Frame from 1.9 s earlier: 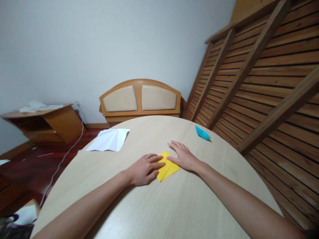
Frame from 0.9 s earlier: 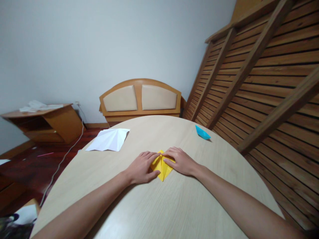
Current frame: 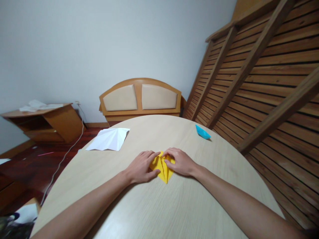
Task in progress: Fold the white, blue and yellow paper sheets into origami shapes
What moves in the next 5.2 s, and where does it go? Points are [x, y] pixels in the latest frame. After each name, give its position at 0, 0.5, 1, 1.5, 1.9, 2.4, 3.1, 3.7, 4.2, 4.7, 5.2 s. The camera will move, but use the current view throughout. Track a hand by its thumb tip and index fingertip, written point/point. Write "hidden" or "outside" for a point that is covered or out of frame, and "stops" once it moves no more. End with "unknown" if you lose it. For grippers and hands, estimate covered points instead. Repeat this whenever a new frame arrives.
left hand: [160, 171]/[162, 154] [158, 165]/[161, 157] [159, 162]/[157, 162] [157, 161]/[157, 162] [154, 164]/[156, 163] [157, 162]/[156, 163] [155, 160]/[152, 163] [150, 159]/[151, 159] [157, 159]/[153, 160] stops
right hand: [166, 161]/[162, 158] [166, 160]/[162, 158] [167, 159]/[162, 158] [170, 160]/[163, 159] [171, 161]/[167, 162] [174, 157]/[171, 157] [173, 157]/[172, 156] [169, 157]/[170, 157] [169, 157]/[170, 157] [168, 156]/[171, 156] [166, 158]/[169, 158]

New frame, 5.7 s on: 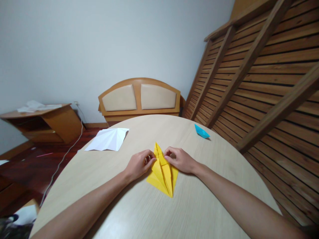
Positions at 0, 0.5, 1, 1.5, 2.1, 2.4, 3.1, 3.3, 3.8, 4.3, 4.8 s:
yellow origami paper: [162, 171] [163, 174] [163, 174] [161, 169] [158, 165] [157, 158] [157, 154] [158, 152] [160, 152] [161, 148] [163, 151]
left hand: [155, 159]/[154, 160] [155, 160]/[155, 159] [155, 160]/[156, 157] [153, 159]/[153, 153] [156, 161]/[161, 156] [154, 159]/[155, 151] [152, 156]/[153, 150] [154, 157]/[154, 151] [149, 153]/[149, 157] [150, 151]/[148, 152] [144, 146]/[144, 146]
right hand: [165, 157]/[165, 158] [165, 161]/[161, 156] [164, 161]/[157, 155] [164, 164]/[158, 161] [164, 167]/[159, 167] [163, 170]/[159, 163] [166, 158]/[162, 158] [167, 153]/[165, 155] [168, 148]/[167, 152] [169, 145]/[167, 146] [170, 146]/[167, 144]

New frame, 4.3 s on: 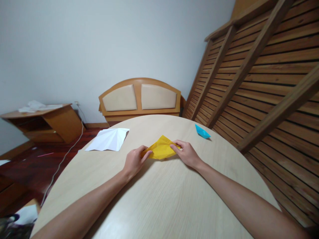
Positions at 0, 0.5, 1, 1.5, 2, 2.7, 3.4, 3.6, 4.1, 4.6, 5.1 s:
yellow origami paper: [161, 149] [163, 152] [164, 161] [164, 161] [164, 161] [162, 158] [161, 155] [161, 154] stops
left hand: [150, 151]/[149, 152] [145, 146]/[145, 146] [157, 163]/[162, 160] [157, 163]/[163, 157] [159, 168]/[165, 165] [158, 169]/[162, 161] [157, 163]/[159, 163] [156, 161]/[155, 164] [154, 162]/[160, 162] [155, 161]/[159, 158] [156, 162]/[159, 159]
right hand: [170, 145]/[168, 146] [170, 146]/[168, 145] [169, 153]/[167, 145] [163, 166]/[163, 149] [163, 174]/[162, 150] [164, 171]/[160, 158] [165, 160]/[165, 161] [167, 159]/[167, 160] [168, 158]/[165, 159] [174, 163]/[162, 165] [172, 164]/[168, 171]

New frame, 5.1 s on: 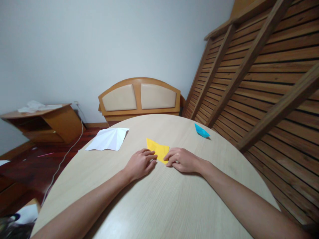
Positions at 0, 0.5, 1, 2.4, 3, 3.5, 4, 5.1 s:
yellow origami paper: [159, 151] [160, 155] [159, 155] [162, 158] [162, 159] stops
left hand: [156, 161]/[159, 158] [157, 164]/[156, 162] [157, 166]/[159, 158] [158, 176]/[165, 158] [158, 174]/[166, 162] [157, 174]/[166, 162] [159, 176]/[167, 163] [159, 176]/[167, 164]
right hand: [171, 163]/[167, 169] [172, 152]/[165, 152] [173, 159]/[162, 157] [165, 160]/[161, 151] [160, 176]/[157, 151] [165, 162]/[164, 144] [166, 155]/[166, 141] [171, 157]/[170, 143]

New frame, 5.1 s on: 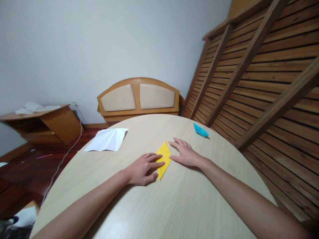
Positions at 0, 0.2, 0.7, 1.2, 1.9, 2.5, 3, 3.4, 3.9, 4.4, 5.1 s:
left hand: [158, 176]/[166, 164] [157, 175]/[166, 164] [158, 175]/[167, 164] [158, 175]/[167, 164] [159, 173]/[164, 155] [155, 159]/[156, 150] [154, 160]/[156, 153] [153, 159]/[153, 161] [153, 159]/[153, 160] [151, 161]/[153, 160] [150, 157]/[150, 157]
right hand: [170, 157]/[169, 142] [169, 159]/[167, 144] [162, 174]/[161, 150] [171, 156]/[168, 142] [163, 156]/[161, 156] [164, 159]/[163, 157] [166, 159]/[163, 158] [168, 161]/[163, 159] [170, 159]/[167, 160] [171, 158]/[170, 158] [169, 155]/[168, 154]

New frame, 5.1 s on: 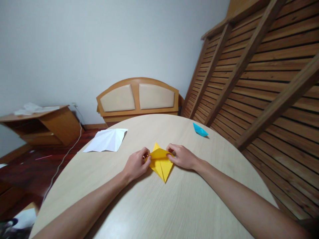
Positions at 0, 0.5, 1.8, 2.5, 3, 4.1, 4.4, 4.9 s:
yellow origami paper: [161, 162] [160, 164] [161, 166] [160, 167] [161, 170] [161, 170] [163, 169] [158, 159]
left hand: [150, 157]/[149, 157] [149, 156]/[148, 156] [153, 158]/[154, 158] [154, 158]/[154, 158] [155, 160]/[156, 157] [155, 163]/[159, 159] [157, 166]/[161, 161] [155, 163]/[159, 157]
right hand: [169, 155]/[167, 155] [166, 155]/[166, 154] [163, 156]/[165, 154] [163, 157]/[161, 154] [164, 159]/[158, 153] [162, 165]/[156, 156] [162, 160]/[162, 160] [163, 162]/[158, 162]

